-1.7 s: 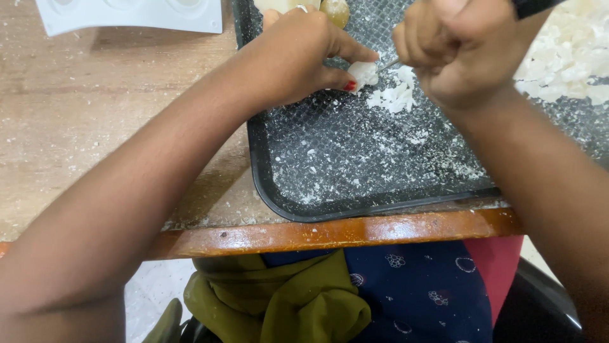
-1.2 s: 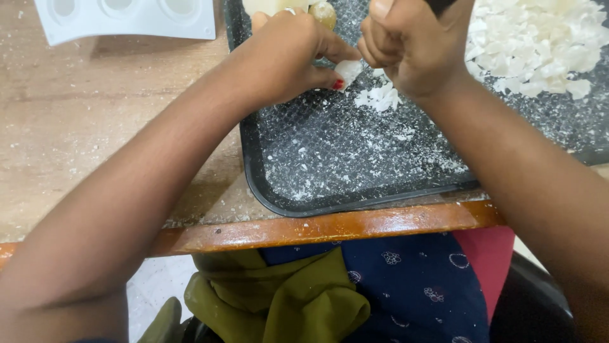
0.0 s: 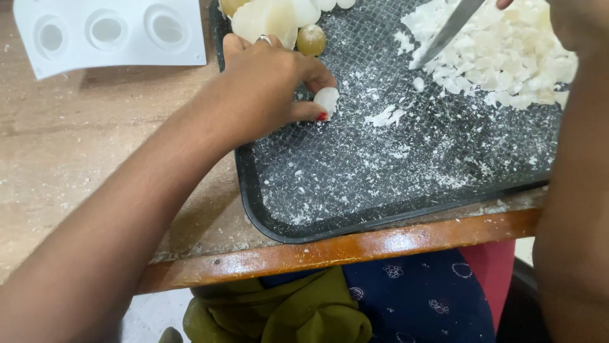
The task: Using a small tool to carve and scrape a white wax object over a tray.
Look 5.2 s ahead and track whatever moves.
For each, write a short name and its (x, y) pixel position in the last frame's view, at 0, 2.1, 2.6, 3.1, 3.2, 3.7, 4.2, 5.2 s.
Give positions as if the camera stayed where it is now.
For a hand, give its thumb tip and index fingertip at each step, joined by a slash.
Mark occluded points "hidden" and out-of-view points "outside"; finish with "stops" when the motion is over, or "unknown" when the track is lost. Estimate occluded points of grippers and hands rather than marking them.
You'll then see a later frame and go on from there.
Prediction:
small white wax piece: (326, 100) (347, 112) (350, 109) (350, 105) (346, 102) stops
knife with blue and black handle: (453, 27) hidden hidden (417, 21) (405, 44) (390, 70) (387, 75) (381, 80)
left hand: (322, 117)/(327, 92) (346, 129)/(349, 100) (350, 123)/(353, 92) (343, 121)/(353, 90) (340, 118)/(349, 87) (339, 113)/(345, 86) (338, 109)/(345, 82) (341, 111)/(349, 81)

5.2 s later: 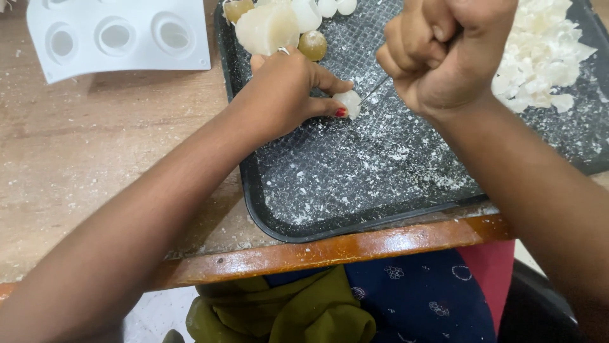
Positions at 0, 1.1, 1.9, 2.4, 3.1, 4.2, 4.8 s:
knife with blue and black handle: (382, 84) (419, 50) (372, 85) (368, 90) hidden (365, 93) (373, 86)
right hand: outside/(447, 43) outside/(497, 25) outside/(441, 44) (416, 3)/(426, 52) outside/(505, 14) (414, 26)/(433, 64) outside/(423, 32)

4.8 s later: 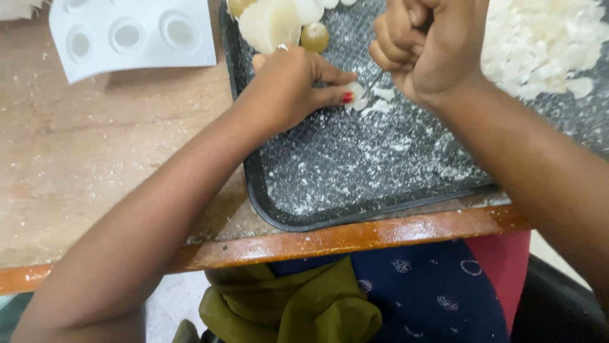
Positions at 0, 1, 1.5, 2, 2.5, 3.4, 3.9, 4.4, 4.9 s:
knife with blue and black handle: (377, 81) (398, 73) (382, 79) (454, 5) (373, 84) (398, 67) (380, 84) (372, 88) (373, 83)
left hand: (350, 98)/(355, 76) (349, 99)/(351, 78) (350, 103)/(356, 78) (341, 101)/(352, 79) (348, 96)/(359, 80) (344, 113)/(359, 85) (341, 107)/(358, 82) stops
right hand: outside/(427, 25) outside/(474, 28) outside/(455, 49) (401, 15)/(410, 44) outside/(427, 19) outside/(468, 27) (451, 2)/(455, 46) (439, 7)/(437, 45) outside/(438, 55)

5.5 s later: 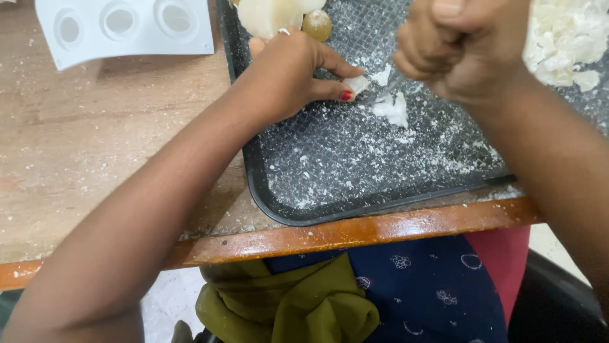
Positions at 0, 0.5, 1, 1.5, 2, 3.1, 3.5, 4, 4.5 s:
knife with blue and black handle: (406, 66) (426, 60) (439, 49) (404, 64) (393, 71) (384, 80) (376, 83) (485, 1) (384, 75)
left hand: (350, 99)/(363, 71) (351, 44)/(348, 74) (366, 87)/(359, 71) (350, 94)/(365, 72) (346, 97)/(359, 72) (347, 101)/(356, 72) (349, 99)/(357, 74) (348, 97)/(357, 73) (347, 85)/(354, 68)
right hand: outside/(466, 48) outside/(511, 34) outside/(526, 34) outside/(500, 33) outside/(479, 40) (468, 2)/(467, 49) (421, 29)/(440, 76) (433, 16)/(452, 65) outside/(467, 40)

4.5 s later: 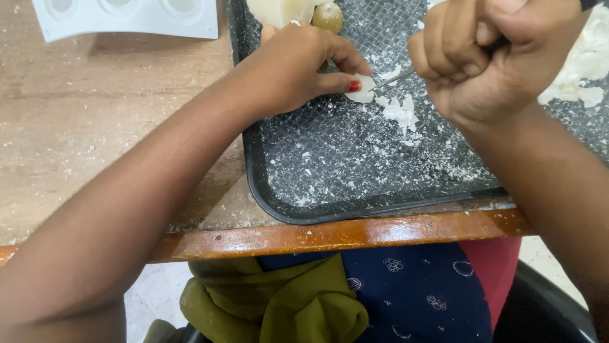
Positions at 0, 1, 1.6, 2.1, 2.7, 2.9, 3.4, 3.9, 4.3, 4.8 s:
knife with blue and black handle: (399, 77) (384, 79) (400, 77) (415, 71) (399, 72) (400, 70) (392, 76) (407, 79) (405, 79) (407, 73)
left hand: (357, 85)/(365, 68) (355, 90)/(364, 69) (354, 95)/(363, 72) (357, 102)/(373, 73) (359, 101)/(369, 75) (358, 96)/(367, 75) (356, 99)/(365, 76) (362, 102)/(368, 78) (363, 101)/(370, 76) (366, 96)/(374, 75)
right hand: outside/(486, 48) (436, 6)/(450, 54) (438, 2)/(450, 60) outside/(506, 41) outside/(486, 36) outside/(492, 38) outside/(474, 55) outside/(503, 52) (504, 3)/(492, 47) outside/(499, 46)

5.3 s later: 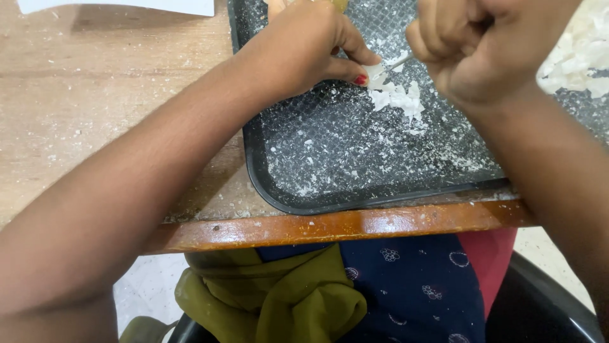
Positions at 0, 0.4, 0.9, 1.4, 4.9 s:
knife with blue and black handle: (400, 61) (403, 55) (408, 54) outside (396, 56)
right hand: outside/(482, 42) outside/(467, 34) outside/(484, 27) outside/(529, 37) outside/(471, 21)

